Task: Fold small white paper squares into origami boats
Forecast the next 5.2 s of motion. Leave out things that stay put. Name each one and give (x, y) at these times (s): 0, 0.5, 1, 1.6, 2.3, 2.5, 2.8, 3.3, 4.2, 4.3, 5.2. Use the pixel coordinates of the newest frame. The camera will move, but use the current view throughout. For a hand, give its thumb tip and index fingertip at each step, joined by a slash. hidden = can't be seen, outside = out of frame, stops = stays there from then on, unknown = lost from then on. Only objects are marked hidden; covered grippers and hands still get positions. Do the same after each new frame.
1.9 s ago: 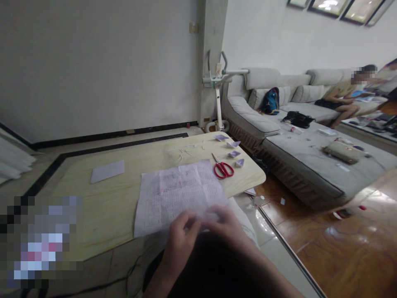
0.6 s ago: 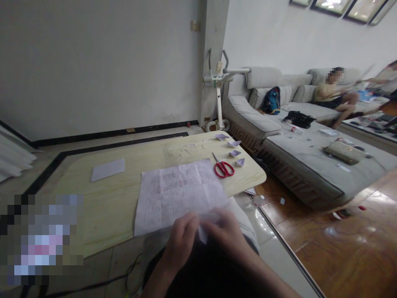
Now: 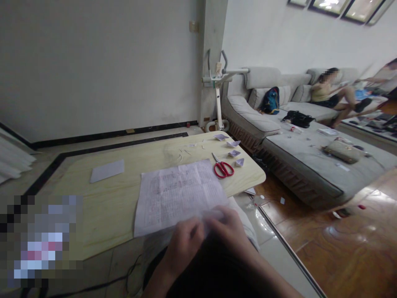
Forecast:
partly folded white paper square: (207, 221) (206, 222) (206, 222) (207, 224) (201, 231) (206, 222) (206, 220) (200, 219) (202, 219) (200, 221) (203, 219)
left hand: (201, 223)/(197, 240) (202, 223)/(197, 239) (202, 224)/(203, 235) (204, 224)/(201, 246) (196, 216)/(192, 232) (207, 220)/(199, 234) (203, 218)/(201, 230) (198, 216)/(197, 228) (202, 218)/(202, 231) (206, 224)/(206, 229) (203, 218)/(206, 224)
right hand: (206, 218)/(209, 223) (205, 218)/(209, 223) (205, 219)/(210, 225) (206, 218)/(210, 223) (201, 224)/(204, 226) (206, 219)/(207, 221) (208, 217)/(209, 222) (207, 229)/(204, 213) (208, 226)/(203, 225) (208, 225)/(205, 225) (207, 219)/(206, 211)

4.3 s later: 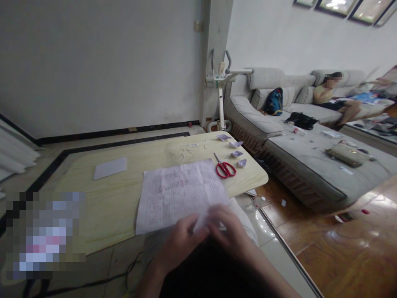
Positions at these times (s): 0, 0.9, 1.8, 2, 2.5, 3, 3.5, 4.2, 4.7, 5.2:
left hand: (208, 224)/(207, 229) (204, 218)/(207, 224) (203, 217)/(205, 230) (203, 217)/(205, 230) (204, 218)/(204, 231) (202, 221)/(202, 227) (201, 222)/(202, 231) (201, 222)/(198, 224) (200, 217)/(200, 237) (201, 216)/(199, 244)
right hand: (210, 225)/(206, 225) (209, 219)/(207, 211) (208, 216)/(211, 225) (208, 216)/(210, 225) (208, 220)/(210, 226) (209, 222)/(211, 226) (208, 222)/(214, 227) (206, 218)/(212, 231) stops

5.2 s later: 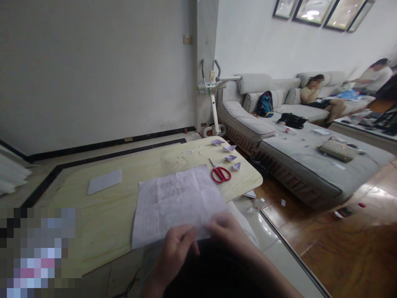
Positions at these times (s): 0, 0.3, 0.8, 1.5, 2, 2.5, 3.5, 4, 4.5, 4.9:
partly folded white paper square: (201, 231) (202, 231) (200, 233) (193, 225) (186, 217) (190, 215) (186, 218) (195, 217) (195, 220) (193, 221)
small origami paper boat: (236, 167) (236, 167) (236, 167) (237, 169) (218, 185) (212, 203) (238, 164) stops
left hand: (198, 224)/(198, 254) (198, 224)/(197, 250) (196, 228)/(192, 251) (192, 224)/(192, 243) (187, 219)/(189, 232) (187, 217)/(188, 233) (187, 218)/(190, 235) (188, 218)/(190, 221) (202, 234)/(197, 213) (192, 226)/(197, 223)
right hand: (204, 222)/(213, 237) (205, 222)/(213, 237) (203, 225)/(210, 238) (232, 169)/(232, 169) (221, 192)/(218, 194) (217, 212)/(213, 215) (239, 167)/(238, 165) (199, 217)/(199, 218) (198, 230)/(195, 221) (203, 229)/(196, 222)

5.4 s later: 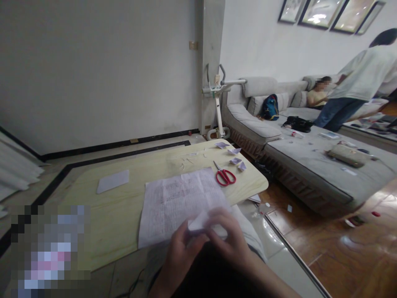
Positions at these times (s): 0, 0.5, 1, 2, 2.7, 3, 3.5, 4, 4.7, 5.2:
partly folded white paper square: (198, 223) (200, 225) (204, 226) (206, 227) (204, 230) (204, 231) (207, 233) (208, 231) stops
left hand: (204, 232)/(203, 220) (195, 219)/(202, 224) (199, 221)/(203, 228) (203, 223)/(204, 244) (202, 229)/(200, 252) (203, 229)/(199, 248) (204, 230)/(203, 253) (204, 232)/(204, 255) (210, 235)/(212, 229) (208, 234)/(211, 229)
right hand: (208, 230)/(206, 230) (207, 221)/(209, 224) (204, 226)/(206, 229) (206, 224)/(212, 234) (210, 222)/(216, 242) (204, 231)/(207, 239) (210, 223)/(214, 242) (214, 220)/(216, 242) (208, 233)/(211, 236) (210, 230)/(212, 236)

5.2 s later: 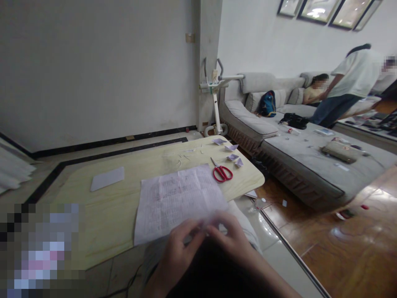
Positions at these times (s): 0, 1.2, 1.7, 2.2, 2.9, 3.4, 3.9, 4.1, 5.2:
partly folded white paper square: (204, 223) (207, 221) (206, 224) (203, 227) (206, 234) (204, 231) (205, 235) (204, 235) (203, 226)
left hand: (205, 230)/(207, 225) (202, 227)/(206, 214) (198, 226)/(202, 217) (200, 227)/(200, 225) (197, 235)/(200, 227) (194, 234)/(199, 227) (196, 233)/(204, 226) (194, 234)/(202, 226) (197, 226)/(198, 224)
right hand: (206, 226)/(208, 232) (214, 225)/(214, 232) (212, 226)/(212, 233) (207, 224)/(208, 227) (210, 233)/(202, 228) (212, 223)/(208, 218) (207, 221)/(209, 224) (206, 224)/(209, 226) (208, 228)/(206, 228)

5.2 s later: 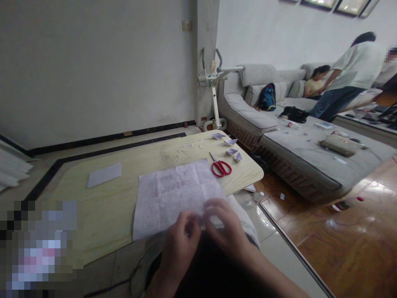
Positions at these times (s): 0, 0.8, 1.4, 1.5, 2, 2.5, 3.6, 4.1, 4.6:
left hand: (196, 220)/(197, 219) (197, 221)/(200, 211) (197, 222)/(200, 227) (196, 222)/(200, 227) (197, 220)/(201, 227) (198, 221)/(201, 229) (197, 224)/(201, 230) (194, 223)/(196, 233) (195, 222)/(196, 231)
right hand: (207, 222)/(205, 222) (205, 227)/(200, 212) (207, 225)/(200, 210) (206, 225)/(200, 209) (206, 223)/(199, 211) (206, 223)/(199, 213) (203, 227)/(196, 217) (208, 228)/(202, 210) (208, 227)/(205, 213)

